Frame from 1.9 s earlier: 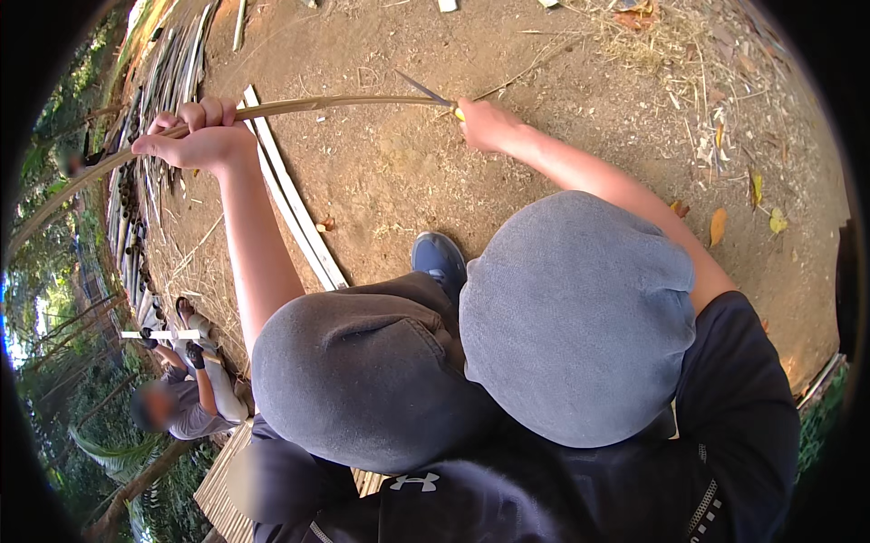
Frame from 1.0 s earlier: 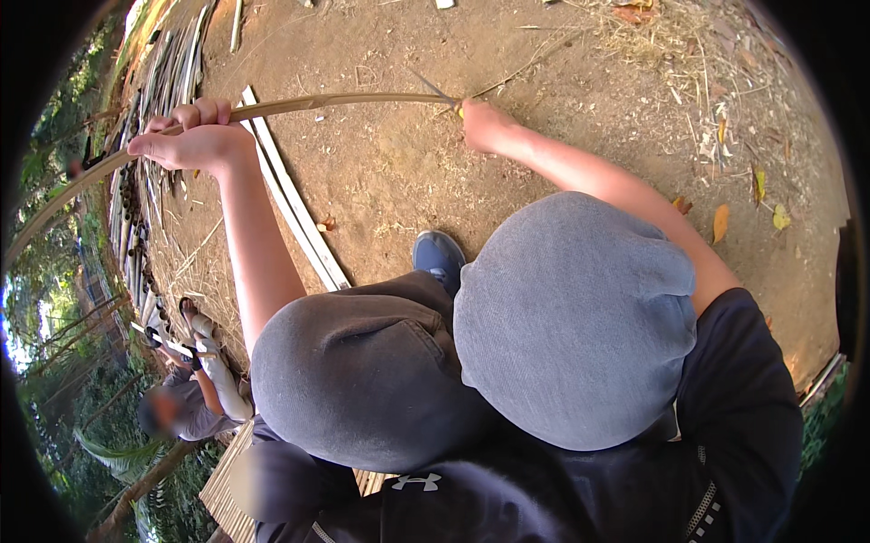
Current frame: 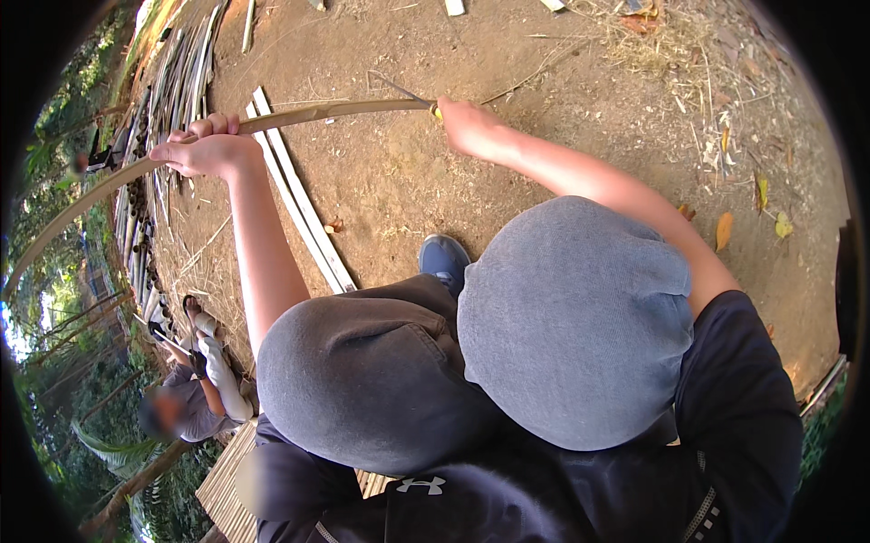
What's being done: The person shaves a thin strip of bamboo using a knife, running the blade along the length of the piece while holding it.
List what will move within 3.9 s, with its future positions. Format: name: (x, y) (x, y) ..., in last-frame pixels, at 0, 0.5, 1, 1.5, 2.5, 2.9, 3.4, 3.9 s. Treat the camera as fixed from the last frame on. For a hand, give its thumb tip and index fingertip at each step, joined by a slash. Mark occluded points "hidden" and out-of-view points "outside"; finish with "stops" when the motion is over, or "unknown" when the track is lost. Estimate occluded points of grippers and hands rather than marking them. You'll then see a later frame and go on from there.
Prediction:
yellow-handled knife: (416, 98) (435, 95) (437, 104) (453, 104) (428, 105) (403, 106) (410, 105) (393, 103)
left hand: (147, 167)/(184, 142) (144, 161)/(188, 127) (144, 167)/(187, 130) (138, 165)/(184, 123) (153, 170)/(188, 147) (157, 175)/(193, 153) (153, 183)/(188, 160) (152, 174)/(190, 145)
right hand: (455, 129)/(447, 111) (463, 124)/(460, 108) (470, 134)/(465, 121) (488, 138)/(483, 124) (462, 136)/(460, 122) (443, 131)/(436, 118) (442, 128)/(442, 120) (432, 131)/(431, 123)

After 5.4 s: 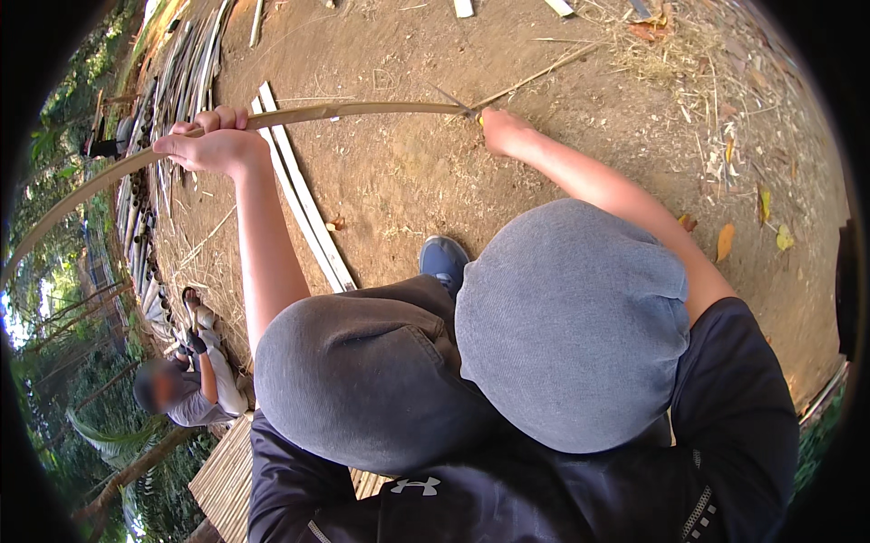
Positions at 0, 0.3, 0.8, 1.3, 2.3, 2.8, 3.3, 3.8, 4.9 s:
long bamboo strip: (269, 118) (267, 120) (269, 119) (269, 122) (266, 143) (271, 140) (252, 150) (237, 142) (230, 151)
yellow-handled knife: (464, 107) (469, 110) (478, 113) (477, 115) (478, 116) (487, 115) (495, 76) (454, 134) (534, 57)
left hand: (151, 159)/(191, 131) (148, 161)/(188, 131) (149, 156)/(189, 129) (153, 167)/(192, 135) (155, 184)/(201, 146) (159, 185)/(202, 150) (147, 205)/(183, 169) (142, 210)/(171, 177) (133, 226)/(162, 188)
right hand: (494, 133)/(492, 124) (498, 139)/(494, 128) (505, 142)/(508, 134) (508, 147)/(505, 139) (491, 137)/(505, 139) (518, 145)/(517, 132) (511, 103)/(520, 106) (469, 146)/(489, 157) (546, 74)/(558, 82)

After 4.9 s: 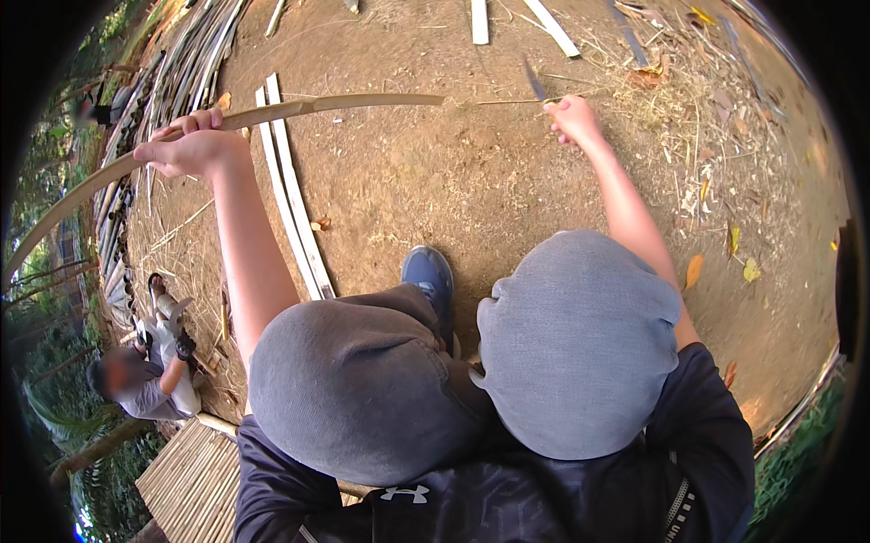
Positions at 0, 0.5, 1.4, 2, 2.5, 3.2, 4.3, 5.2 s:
long bamboo strip: (249, 118) (244, 121) (248, 118) (246, 118) (241, 125) (249, 118) (261, 108) (301, 100)
yellow-handled knife: (538, 90) (540, 108) (525, 153) (574, 128) (497, 147) (559, 127) (479, 122) (508, 125)
left hand: (133, 170)/(172, 139) (130, 170)/(168, 140) (129, 164)/(169, 133) (127, 161)/(165, 133) (125, 169)/(164, 138) (127, 160)/(167, 132) (135, 141)/(177, 114) (172, 99)/(220, 87)
right hand: (547, 107)/(556, 115) (543, 125)/(553, 135) (543, 165)/(554, 171) (594, 149)/(603, 156) (513, 161)/(525, 168) (569, 142)/(580, 152) (494, 131)/(505, 133) (525, 134)/(538, 136)

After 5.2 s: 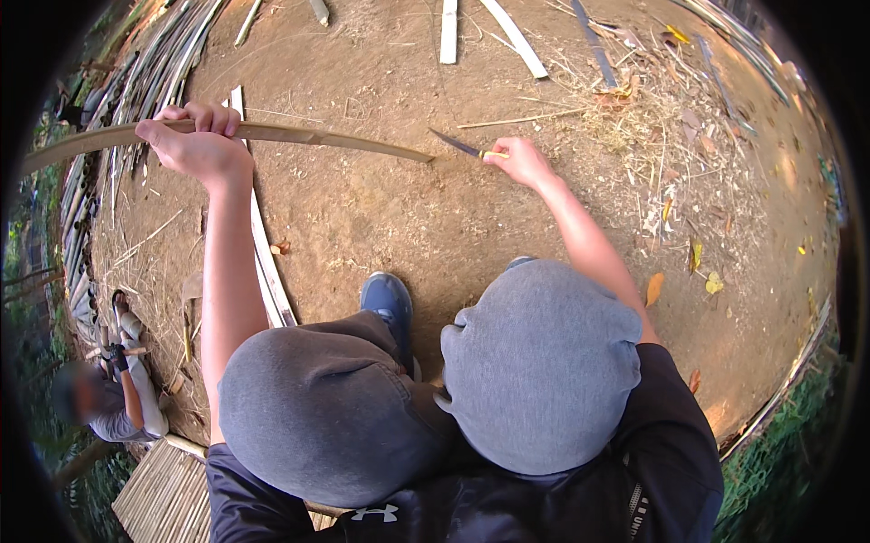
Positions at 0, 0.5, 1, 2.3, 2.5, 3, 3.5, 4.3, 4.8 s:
long bamboo strip: (261, 132) (264, 130) (269, 134) (264, 130) (277, 125) (291, 142) (291, 163) (292, 146) (270, 134)
yellow-handled knife: (469, 149) (566, 132) (603, 119) (368, 134) (352, 126) (347, 128) (358, 137) (398, 145) (357, 142)
thin bamboo sliver: (522, 119) (531, 106) (526, 97) stops
left hand: (132, 130)/(180, 116) (136, 124)/(185, 111) (136, 130)/(184, 115) (139, 130)/(187, 112) (143, 121)/(196, 102) (152, 134)/(207, 108) (155, 129)/(210, 113) (169, 107)/(206, 111) (146, 125)/(192, 115)
right hand: (486, 159)/(499, 160) (586, 143)/(594, 135) (615, 136)/(619, 149) (383, 153)/(392, 171) (376, 147)/(387, 165) (374, 152)/(392, 181) (384, 163)/(399, 190) (406, 170)/(419, 177) (376, 170)/(387, 173)

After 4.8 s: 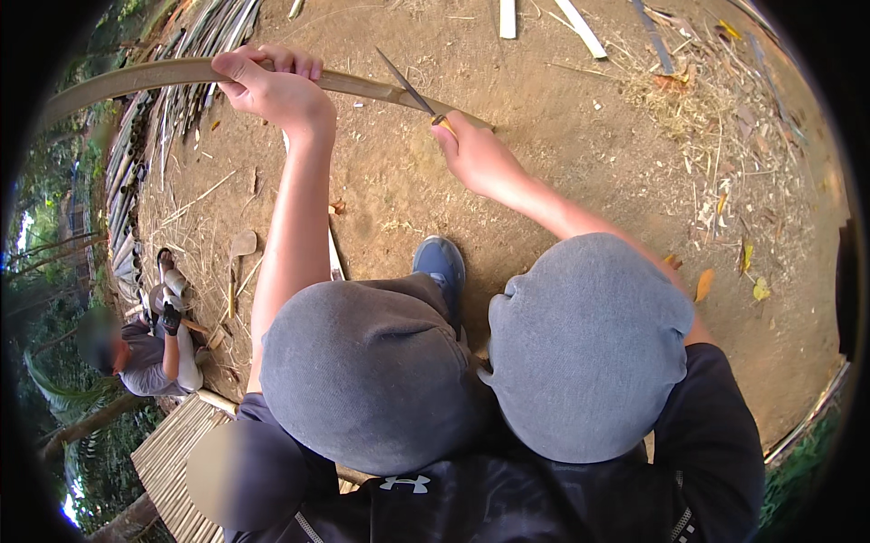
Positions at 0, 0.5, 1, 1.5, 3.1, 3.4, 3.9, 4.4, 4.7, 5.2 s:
long bamboo strip: (337, 81) (313, 86) (327, 79) (322, 83) (320, 85) (321, 86) stops
yellow-handled knife: (421, 103) (425, 105) (432, 101) (434, 109) (479, 124) (471, 125) stops
left hand: (210, 66)/(256, 62) (190, 89)/(237, 77) (189, 81)/(251, 61) (185, 83)/(248, 67) (183, 93)/(244, 71) (184, 90)/(245, 70) (185, 95)/(241, 76) (186, 96)/(237, 76) (193, 92)/(235, 84) (192, 89)/(237, 82)
right hand: (441, 130)/(451, 136) (440, 134)/(448, 143) (455, 124)/(462, 141) (453, 133)/(457, 145) (483, 141)/(490, 152) (484, 145)/(493, 156) (487, 145)/(492, 152) (481, 144)/(487, 157) (473, 145)/(480, 155) (481, 138)/(488, 144)

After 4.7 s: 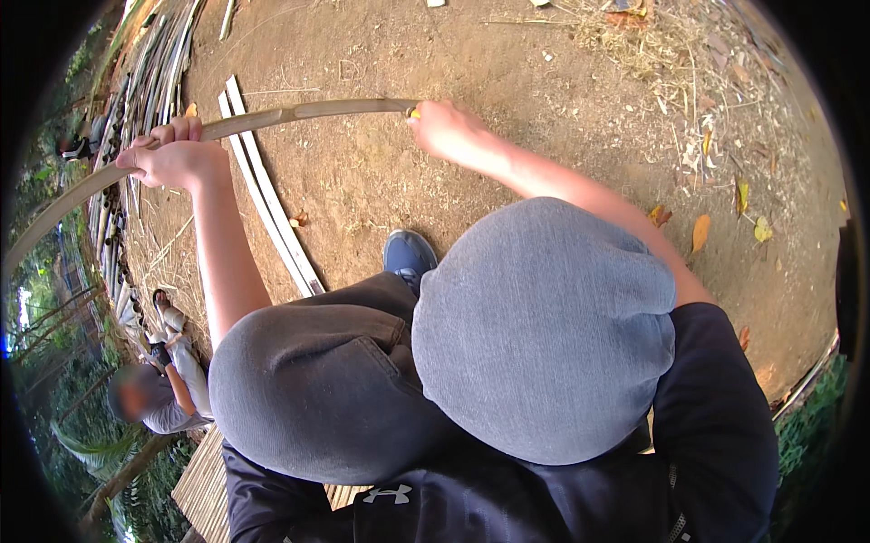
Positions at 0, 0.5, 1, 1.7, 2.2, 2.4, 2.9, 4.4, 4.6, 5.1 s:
long bamboo strip: (228, 126) (229, 123) (228, 119) (233, 121) (226, 124) (234, 114) (231, 114) (193, 142) (194, 141) (207, 132)
yellow-handled knife: (402, 107) (407, 103) (416, 101) (422, 98) (423, 93) (447, 105) (450, 103) (443, 96) (515, 60) (406, 74)
left hand: (117, 166)/(152, 144) (113, 166)/(151, 143) (114, 161)/(151, 138) (114, 161)/(157, 141) (114, 167)/(151, 137) (115, 153)/(155, 127) (115, 148)/(154, 125) (93, 214)/(128, 173) (94, 207)/(128, 167) (99, 182)/(139, 145)
right hand: (417, 125)/(429, 132) (424, 115)/(435, 119) (436, 116)/(445, 124) (461, 122)/(458, 120) (441, 102)/(453, 118) (462, 120)/(470, 127) (473, 129)/(475, 123) (454, 107)/(472, 118) (514, 72)/(516, 98) (417, 77)/(435, 87)

